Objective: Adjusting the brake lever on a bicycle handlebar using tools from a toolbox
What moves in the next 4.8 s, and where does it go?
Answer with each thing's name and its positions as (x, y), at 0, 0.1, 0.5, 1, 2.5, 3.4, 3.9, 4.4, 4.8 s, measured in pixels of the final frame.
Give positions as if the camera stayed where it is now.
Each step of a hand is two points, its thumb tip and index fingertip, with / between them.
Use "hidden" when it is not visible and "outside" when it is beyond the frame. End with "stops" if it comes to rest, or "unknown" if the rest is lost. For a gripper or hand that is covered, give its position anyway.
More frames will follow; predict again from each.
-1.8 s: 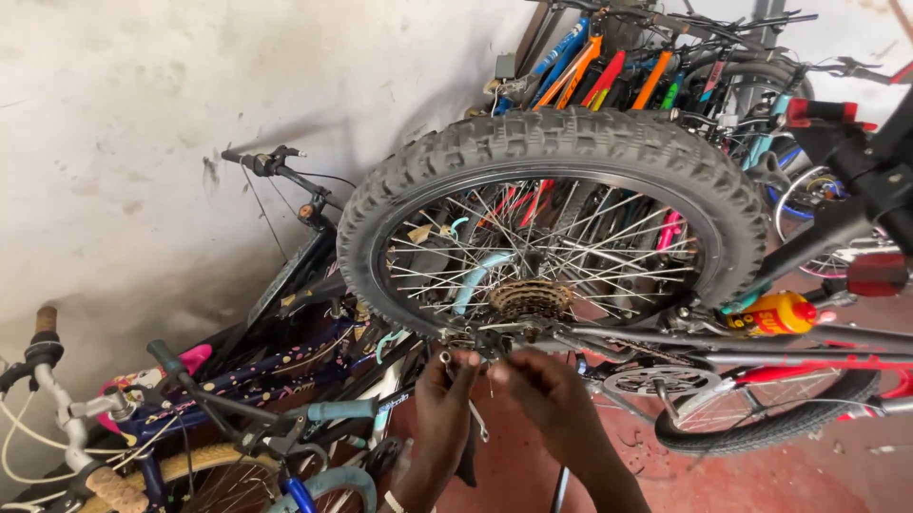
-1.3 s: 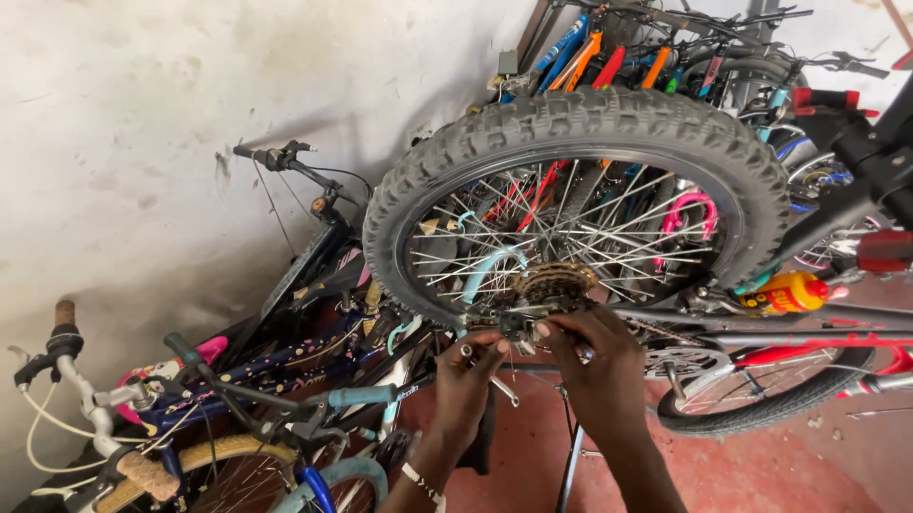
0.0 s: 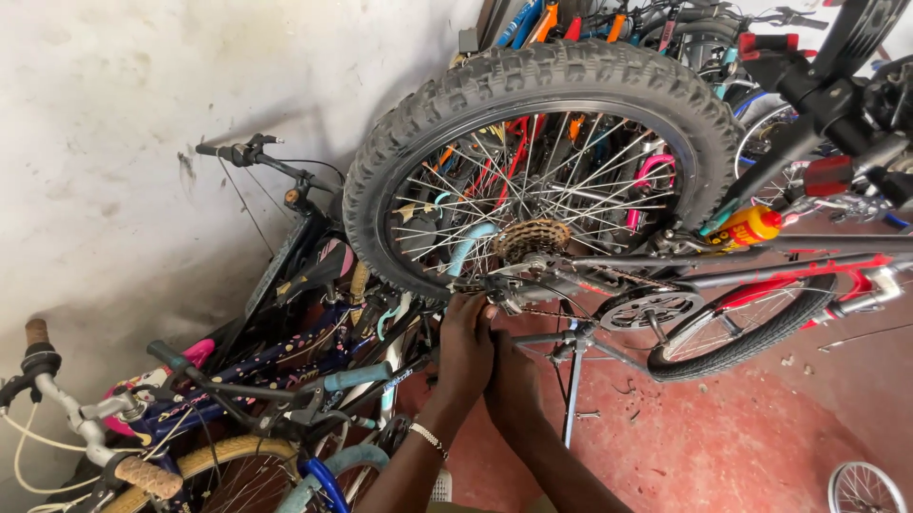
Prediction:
small silver wrench: hidden hidden hidden hidden (528, 324) (522, 396) (547, 428) hidden hidden
black cloth rag: hidden hidden hidden (463, 393) (489, 401) (471, 387) (554, 385) outside outside
left hand: (489, 307)/(492, 314) (481, 314)/(491, 299) (481, 313)/(489, 301) (490, 293)/(501, 314) (483, 299)/(487, 291) (480, 313)/(485, 322) (574, 372)/(562, 368) (645, 507)/(652, 488) outside
right hand: (486, 359)/(491, 345) (481, 358)/(485, 342) (496, 359)/(488, 362) (480, 345)/(484, 329) (508, 318)/(506, 336) (531, 343)/(508, 355) (571, 376)/(558, 377) outside/(657, 504) outside

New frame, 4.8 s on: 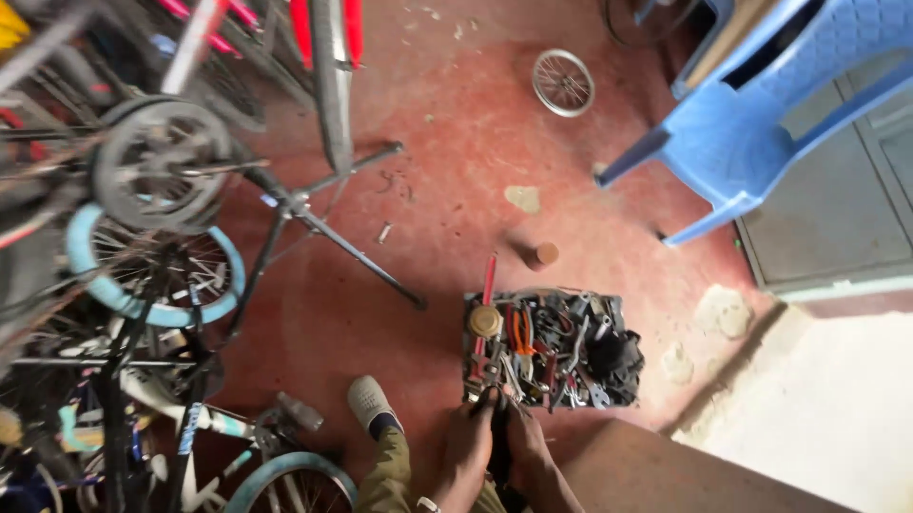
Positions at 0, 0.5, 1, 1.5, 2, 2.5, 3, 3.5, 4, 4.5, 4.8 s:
black cloth rag: (499, 439) (551, 398) (539, 385) (555, 428) (381, 459) outside outside outside outside outside outside
metal locking pliers: hidden (599, 340) (599, 340) (634, 359) (425, 390) outside outside outside outside outside outside
left hand: (491, 390)/(496, 412) (517, 366)/(516, 369) (527, 357)/(529, 362) (536, 401)/(535, 374) (347, 422)/(360, 432) outside outside outside outside outside outside
right hand: (506, 392)/(491, 412) (590, 379)/(572, 386) (573, 351)/(579, 361) (604, 363)/(604, 378) (401, 435)/(395, 416) outside/(71, 512) outside outside outside outside outside

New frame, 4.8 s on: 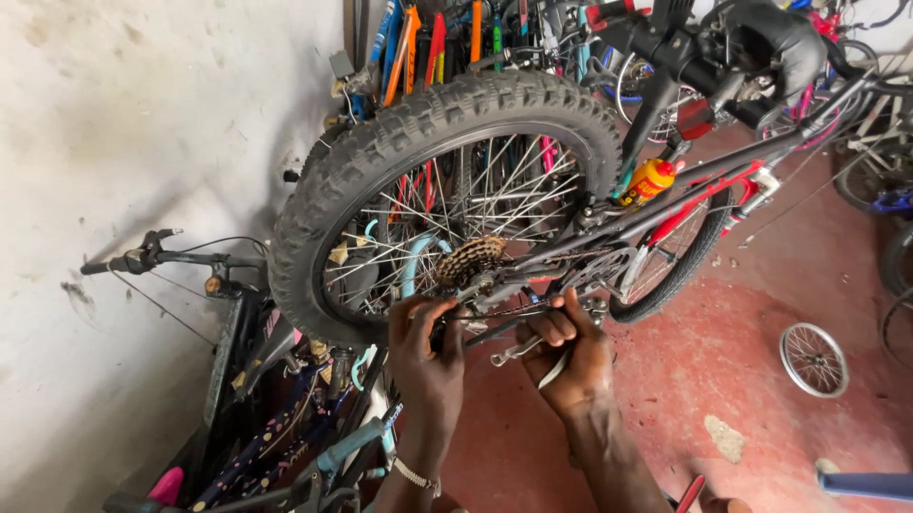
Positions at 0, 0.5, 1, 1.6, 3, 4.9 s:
small silver wrench: (518, 349) (558, 387) (602, 390) (645, 394) hidden hidden
black cloth rag: (438, 336) (496, 376) (548, 410) (573, 473) (682, 390) hidden
metal locking pliers: (568, 339) (616, 358) (582, 418) (697, 372) (769, 432) outside
thin black bicycle cable: (492, 315) (536, 320) (617, 337) (706, 324) (709, 325) hidden
left hand: (453, 315)/(449, 299) (480, 402)/(482, 373) (602, 362)/(595, 378) (609, 419)/(614, 443) (732, 336)/(725, 360) (478, 371)/(478, 373)
right hand: (568, 290)/(559, 302) (595, 318)/(604, 338) (553, 410)/(558, 430) (678, 350)/(673, 349) (753, 398)/(734, 401) outside

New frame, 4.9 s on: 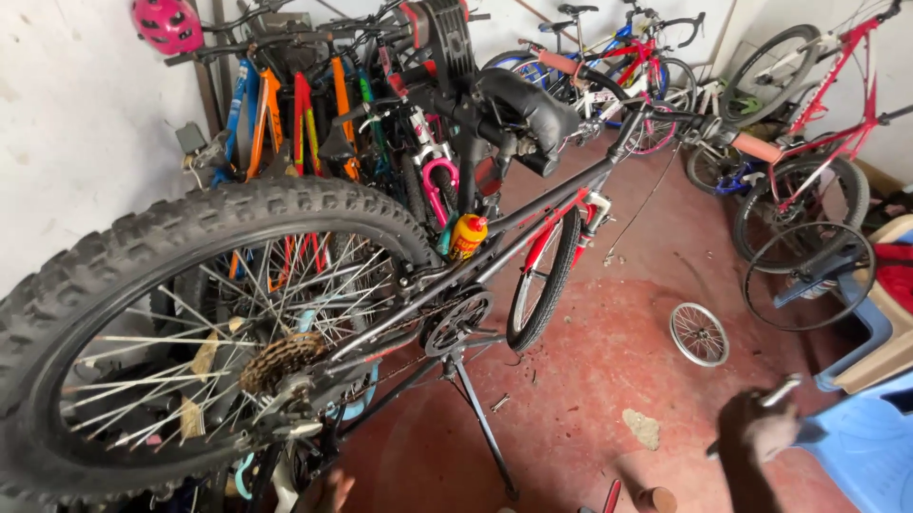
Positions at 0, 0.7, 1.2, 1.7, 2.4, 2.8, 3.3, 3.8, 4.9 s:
black cloth rag: hidden (448, 421) (425, 437) (387, 411) (359, 450) (379, 457) (380, 463) (406, 438) hidden
metal locking pliers: (770, 399) (522, 439) (492, 406) (454, 381) (377, 310) (369, 313) (411, 322) (435, 342) (451, 364)
thin black bicycle cable: hidden (409, 358) (394, 349) (367, 317) (330, 323) (338, 327) (345, 344) (359, 351) (391, 347)
left hand: (346, 462)/(350, 462) (396, 366)/(429, 358) (407, 357)/(436, 369) (366, 323)/(397, 330) (323, 388)/(358, 402) (340, 396)/(380, 408) (327, 398)/(383, 403) (392, 382)/(396, 370) (408, 372)/(426, 366)
right hand: (752, 403)/(751, 405) (488, 444)/(487, 440) (462, 425)/(451, 414) (414, 391)/(415, 402) (345, 321)/(345, 332) (341, 319)/(347, 339) (382, 322)/(380, 337) (414, 359)/(415, 360) (428, 366)/(428, 355)

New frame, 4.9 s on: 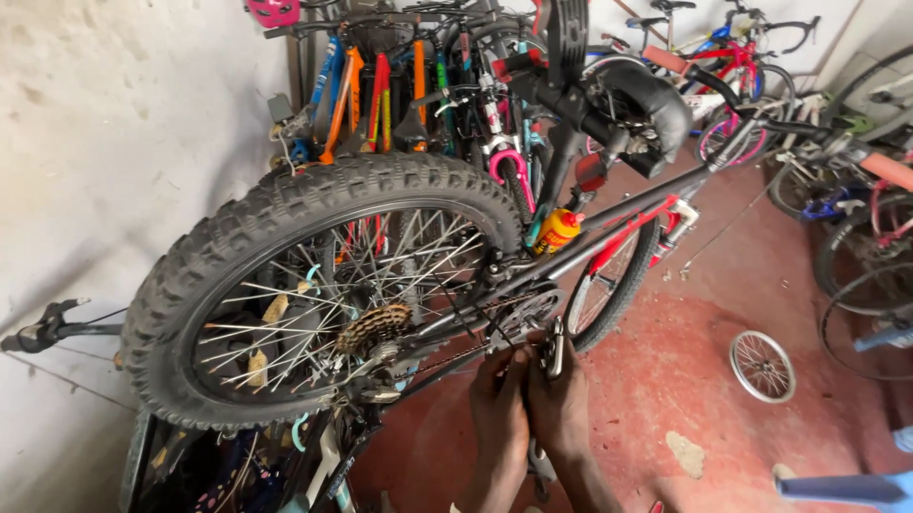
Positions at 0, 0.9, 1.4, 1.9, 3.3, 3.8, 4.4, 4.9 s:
black cloth rag: hidden (567, 474) (570, 452) (624, 483) (627, 443) (634, 434) (604, 409) (622, 371)
thin black bicycle cable: (492, 328) (541, 383) (534, 376) (563, 373) (594, 310) (599, 365) (610, 335) (619, 312)
left hand: (508, 354)/(523, 351) (573, 408)/(573, 414) (540, 381)/(547, 385) (583, 389)/(583, 388) (598, 322)/(612, 327) (593, 281)/(607, 282) (608, 276)/(625, 293) (626, 274)/(639, 291)

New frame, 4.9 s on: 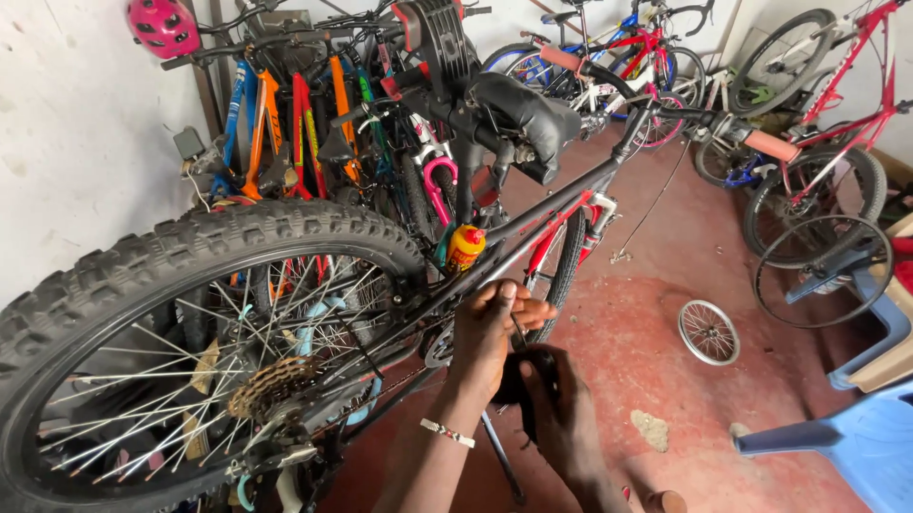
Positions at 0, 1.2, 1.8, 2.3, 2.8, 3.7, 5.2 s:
black cloth rag: (525, 385) (497, 418) (528, 427) (526, 422) (481, 461) (416, 425) (518, 399)
thin black bicycle cable: (515, 325) (492, 338) (501, 343) (455, 347) (428, 373) (369, 340) (383, 281)
left hand: (514, 286)/(531, 301) (477, 258)/(486, 267) (487, 279)/(487, 274) (416, 279)/(445, 297) (365, 296)/(391, 316) (342, 343)/(353, 351) (404, 307)/(404, 345)
right hand: (528, 369)/(526, 355) (500, 375)/(503, 388) (527, 391)/(523, 399) (505, 403)/(511, 393) (476, 425)/(479, 433) (406, 376)/(422, 393) (554, 359)/(535, 390)

